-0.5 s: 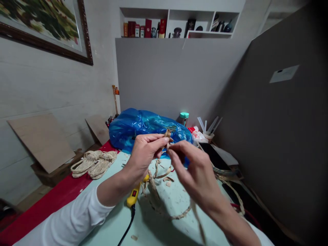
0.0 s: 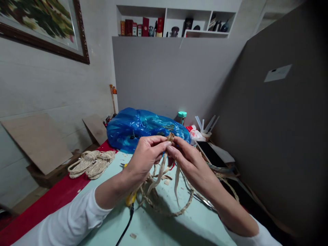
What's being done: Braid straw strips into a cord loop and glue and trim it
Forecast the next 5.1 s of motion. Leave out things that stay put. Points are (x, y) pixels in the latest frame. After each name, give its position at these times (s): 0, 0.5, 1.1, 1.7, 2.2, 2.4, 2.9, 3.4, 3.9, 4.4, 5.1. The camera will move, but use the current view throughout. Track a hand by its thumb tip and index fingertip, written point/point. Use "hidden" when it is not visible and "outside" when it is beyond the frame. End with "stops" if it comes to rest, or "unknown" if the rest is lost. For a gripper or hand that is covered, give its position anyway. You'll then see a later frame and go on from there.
short braid of straw strips: (169, 150) (174, 145) (178, 147) (168, 145) (165, 144) (162, 143) (165, 145) (177, 141) (175, 147) (165, 148) (171, 154)
left hand: (177, 141)/(175, 146) (170, 141)/(171, 141) (175, 145)/(175, 149) (172, 141)/(168, 153) (169, 139)/(168, 147) (169, 138)/(164, 146) (173, 140)/(167, 141) (172, 146)/(172, 151) (175, 144)/(175, 145) (167, 142)/(166, 150) (176, 152)/(175, 158)
right hand: (169, 145)/(167, 147) (175, 144)/(172, 151) (176, 140)/(175, 144) (173, 148)/(171, 144) (163, 160)/(159, 159) (163, 154)/(162, 149) (165, 146)/(163, 149) (177, 140)/(177, 144) (174, 141)/(174, 145) (169, 149)/(170, 153) (173, 143)/(174, 149)

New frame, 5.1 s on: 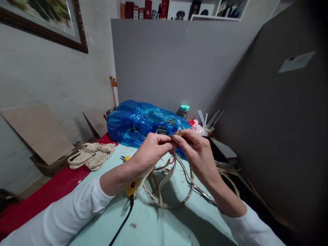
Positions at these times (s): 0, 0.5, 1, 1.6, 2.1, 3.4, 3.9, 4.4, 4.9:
short braid of straw strips: (173, 148) (169, 142) (170, 139) (178, 139) (171, 144) (174, 143) (170, 140) (174, 137) (170, 138)
left hand: (179, 145)/(177, 152) (173, 140)/(176, 143) (167, 136)/(169, 136) (175, 144)/(173, 151) (172, 138)/(169, 149) (177, 142)/(174, 148) (170, 140)/(172, 135) (172, 148)/(175, 151) (171, 137)/(174, 142)
right hand: (175, 136)/(176, 142) (170, 138)/(169, 142) (170, 139)/(171, 148) (176, 134)/(174, 139) (172, 141)/(171, 141) (174, 134)/(173, 141) (171, 139)/(171, 148) (176, 135)/(171, 140) (171, 139)/(168, 139)

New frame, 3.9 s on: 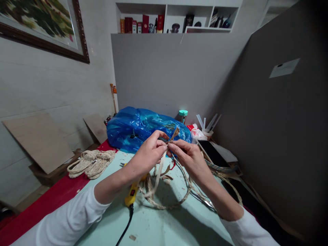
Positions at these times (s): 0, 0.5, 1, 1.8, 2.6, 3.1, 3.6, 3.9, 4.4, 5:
short braid of straw strips: (168, 146) (172, 142) (169, 144) (163, 142) (171, 143) (174, 145) (166, 145) (162, 140) (167, 142) (174, 143)
left hand: (168, 145)/(170, 141) (171, 153)/(173, 157) (169, 143)/(173, 148) (168, 140)/(166, 146) (168, 144)/(170, 148) (170, 143)/(171, 145) (169, 142)/(166, 148) (167, 140)/(165, 143) (173, 143)/(166, 140) (169, 144)/(169, 150)
right hand: (169, 145)/(170, 154) (174, 141)/(169, 146) (169, 145)/(167, 144) (163, 156)/(163, 163) (173, 142)/(170, 144) (173, 141)/(174, 141) (170, 147)/(172, 150) (163, 159)/(158, 161) (166, 145)/(166, 153) (175, 142)/(175, 148)

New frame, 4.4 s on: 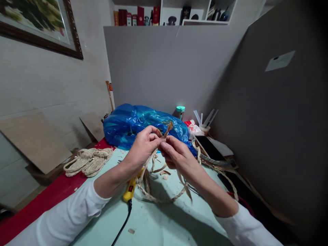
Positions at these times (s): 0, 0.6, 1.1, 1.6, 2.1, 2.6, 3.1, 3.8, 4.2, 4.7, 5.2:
short braid of straw strips: (164, 137) (171, 138) (171, 141) (169, 140) (168, 137) (163, 137) (165, 139) (168, 159) (172, 185) (177, 198) (195, 230)
left hand: (170, 138)/(163, 136) (166, 140)/(166, 146) (171, 153)/(172, 158) (172, 139)/(168, 147) (168, 138)/(170, 142) (169, 138)/(167, 141) (173, 142)/(166, 149) (165, 163)/(165, 174) (172, 188)/(169, 200) (169, 198)/(170, 214) outside
right hand: (163, 141)/(163, 149) (172, 138)/(172, 143) (171, 140)/(174, 144) (167, 141)/(167, 143) (172, 143)/(170, 146) (161, 154)/(158, 160) (169, 137)/(172, 138) (177, 150)/(174, 156) (182, 173)/(181, 185) (179, 179)/(185, 199) (168, 173)/(167, 183)

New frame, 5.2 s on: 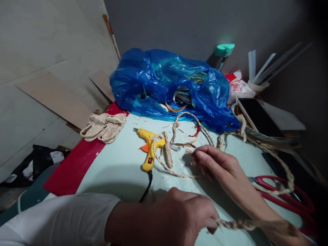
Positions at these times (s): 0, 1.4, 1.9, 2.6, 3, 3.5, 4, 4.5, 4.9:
short braid of straw strips: (233, 225) (163, 122) (182, 136) (191, 139) (195, 144) (188, 134) (180, 131) (179, 132) (177, 132)
long braided straw cord with coiled end: (183, 145) (213, 126) (235, 125) (245, 130) (237, 134) (229, 134) (211, 140) (196, 143) (195, 144)
left hand: (209, 238)/(207, 241) (166, 126)/(161, 129) (186, 142)/(182, 123) (196, 145)/(195, 130) (195, 151)/(193, 144) (187, 144)/(189, 139) (183, 139)/(183, 132) (182, 139)/(179, 133) (181, 139)/(178, 131)
right hand: (197, 152)/(194, 160) (256, 153)/(251, 161) (297, 161)/(280, 170) (309, 182)/(298, 194) (296, 147)/(299, 160) (298, 164)/(284, 171) (222, 172)/(214, 178) (192, 173)/(194, 178) (200, 168)/(194, 155)

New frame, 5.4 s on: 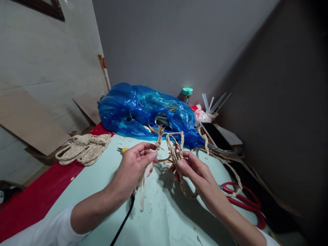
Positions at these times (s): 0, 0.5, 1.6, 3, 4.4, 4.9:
short braid of straw strips: (157, 148) (163, 154) (172, 175) (177, 169) (173, 168) (106, 129)
long braided straw cord with coiled end: (178, 156) (171, 164) stops
left hand: (162, 152)/(159, 150) (165, 159)/(160, 161) (177, 175)/(173, 183) (169, 172)/(175, 172) (166, 172)/(164, 185) (106, 141)/(96, 150)
right hand: (177, 160)/(174, 163) (171, 168)/(170, 170) (185, 182)/(174, 171) (179, 173)/(179, 166) (188, 166)/(184, 166) (185, 159)/(183, 160)

